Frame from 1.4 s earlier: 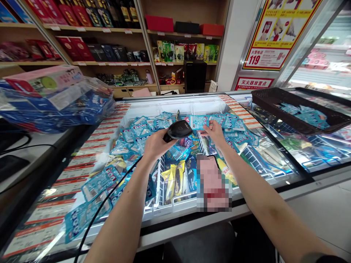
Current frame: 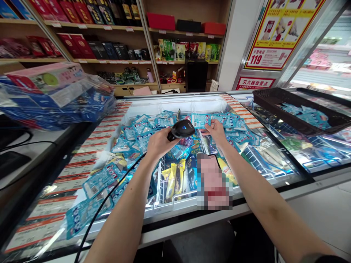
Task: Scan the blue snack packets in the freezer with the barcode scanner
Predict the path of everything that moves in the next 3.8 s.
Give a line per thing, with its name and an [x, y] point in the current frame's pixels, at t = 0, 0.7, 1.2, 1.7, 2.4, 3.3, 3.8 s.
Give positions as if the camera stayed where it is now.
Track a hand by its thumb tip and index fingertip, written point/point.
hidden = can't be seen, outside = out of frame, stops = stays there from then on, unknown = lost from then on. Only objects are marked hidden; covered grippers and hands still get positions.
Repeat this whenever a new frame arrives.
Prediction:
black barcode scanner: [182, 129] [176, 124] [151, 114] [126, 112] [154, 116] [167, 121] [174, 126]
blue snack packet: [201, 121] [214, 122] [214, 120] hidden hidden hidden hidden
blue snack packet: hidden hidden hidden hidden hidden [194, 125] [207, 122]
left hand: [179, 138]/[175, 135] [173, 135]/[169, 134] [154, 123]/[151, 125] [133, 120]/[133, 124] [157, 127]/[152, 128] [169, 131]/[162, 131] [174, 136]/[168, 134]
right hand: [205, 124]/[209, 123] [219, 123]/[220, 118] [189, 122]/[190, 117] [156, 117]/[159, 110] [172, 133]/[172, 128] [193, 123]/[198, 121] [213, 120]/[213, 118]

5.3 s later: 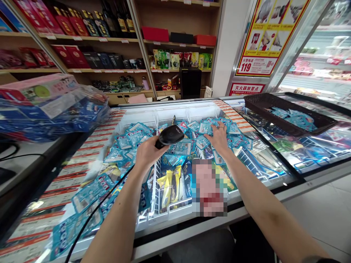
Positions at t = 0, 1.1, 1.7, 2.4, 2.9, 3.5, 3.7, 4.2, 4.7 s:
black barcode scanner: [170, 135] [168, 134] [169, 134] [169, 134] [171, 136] [172, 137] [169, 135] [165, 132] [164, 132]
blue snack packet: hidden [190, 136] [194, 140] [194, 130] [199, 125] [199, 125] [204, 126] stops
right hand: [205, 133]/[211, 125] [195, 135]/[196, 133] [199, 136]/[199, 136] [198, 133]/[203, 133] [201, 131]/[207, 132] [201, 130]/[207, 131] [206, 128]/[211, 126] [191, 136]/[195, 129] [192, 134]/[189, 133]

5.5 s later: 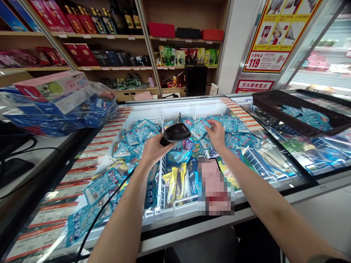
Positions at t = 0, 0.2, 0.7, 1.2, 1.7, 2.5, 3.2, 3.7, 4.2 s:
black barcode scanner: [176, 133] [177, 134] [178, 135] [174, 130] [170, 128] [163, 125] [155, 124] [158, 125] [173, 133]
blue snack packet: [199, 129] [202, 125] [201, 124] [213, 119] [216, 123] [215, 126] [215, 126] hidden hidden
blue snack packet: [176, 143] [176, 143] [176, 143] [176, 143] [176, 143] [176, 143] [185, 140] [191, 132] [200, 131]
left hand: [176, 143]/[170, 143] [176, 144]/[170, 144] [177, 144]/[171, 144] [174, 140]/[167, 140] [171, 139]/[164, 139] [165, 136]/[159, 136] [157, 133]/[151, 134] [161, 134]/[154, 136] [172, 143]/[166, 143]
right hand: [206, 127]/[207, 122] [208, 126]/[210, 121] [208, 125]/[209, 121] [220, 121]/[222, 117] [217, 124]/[222, 119] [189, 143]/[183, 134] [194, 140]/[189, 137] [193, 137]/[195, 129] [206, 124]/[207, 123]

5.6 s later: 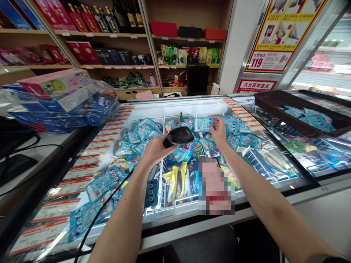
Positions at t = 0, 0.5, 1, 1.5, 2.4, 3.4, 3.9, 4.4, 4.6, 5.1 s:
black barcode scanner: [179, 136] [177, 133] [156, 122] [137, 116] [110, 124] [122, 127] [149, 126] [163, 125] [164, 127] [165, 130]
blue snack packet: [204, 124] [206, 123] [215, 123] [214, 124] hidden hidden hidden hidden hidden hidden
blue snack packet: hidden hidden hidden hidden hidden hidden [179, 135] [180, 134] [181, 133] [199, 128]
left hand: [178, 146]/[172, 144] [175, 143]/[169, 142] [159, 133]/[152, 133] [142, 128]/[136, 130] [116, 133]/[114, 138] [126, 134]/[121, 138] [151, 135]/[145, 136] [164, 134]/[158, 134] [163, 136]/[158, 136] [164, 139]/[159, 137]
right hand: [210, 125]/[213, 118] [213, 123]/[216, 115] [214, 125]/[221, 119] [213, 127]/[213, 121] [135, 137]/[137, 125] [151, 137]/[158, 129] [189, 128]/[189, 123] [185, 143]/[187, 136] [187, 139]/[191, 136] [205, 123]/[209, 122]

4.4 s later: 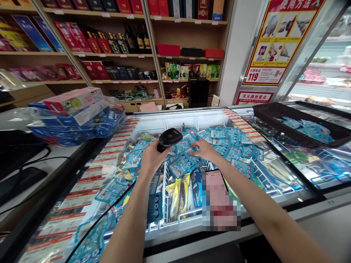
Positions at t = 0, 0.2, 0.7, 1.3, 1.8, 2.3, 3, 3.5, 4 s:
black barcode scanner: [169, 138] [170, 139] [171, 142] [178, 145] [177, 144] [173, 141] [168, 141] [170, 142] [175, 144]
blue snack packet: [185, 146] [186, 145] [203, 141] [206, 141] [205, 140] [234, 134] [234, 136] [234, 136] hidden
blue snack packet: [185, 164] [185, 164] [185, 164] [185, 164] [185, 164] [185, 164] [185, 164] [184, 162] [204, 139]
left hand: [171, 147]/[165, 146] [170, 149]/[165, 148] [171, 152]/[166, 149] [177, 155]/[173, 151] [177, 154]/[171, 152] [173, 151]/[167, 149] [169, 150]/[164, 149] [171, 151]/[164, 150] [175, 153]/[168, 151]
right hand: [190, 155]/[192, 147] [192, 150]/[195, 148] [209, 136]/[212, 135] [210, 139]/[213, 139] [209, 140]/[212, 139] [239, 134]/[243, 129] [199, 151]/[198, 147] [189, 163]/[194, 156] [209, 141]/[214, 141]

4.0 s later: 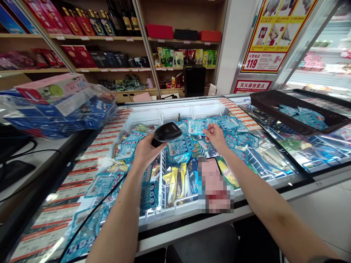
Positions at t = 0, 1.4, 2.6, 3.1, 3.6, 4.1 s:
black barcode scanner: [167, 133] [170, 135] [163, 131] [160, 130] [161, 131] [163, 132]
blue snack packet: [198, 127] [205, 124] [213, 123] [213, 123] [213, 123] hidden
blue snack packet: [178, 148] [178, 148] [178, 148] [177, 148] [179, 148] [191, 130]
right hand: [203, 129]/[208, 129] [211, 124]/[215, 123] [198, 139]/[193, 134] [183, 151]/[191, 142] [187, 148]/[190, 142] [199, 133]/[200, 129]

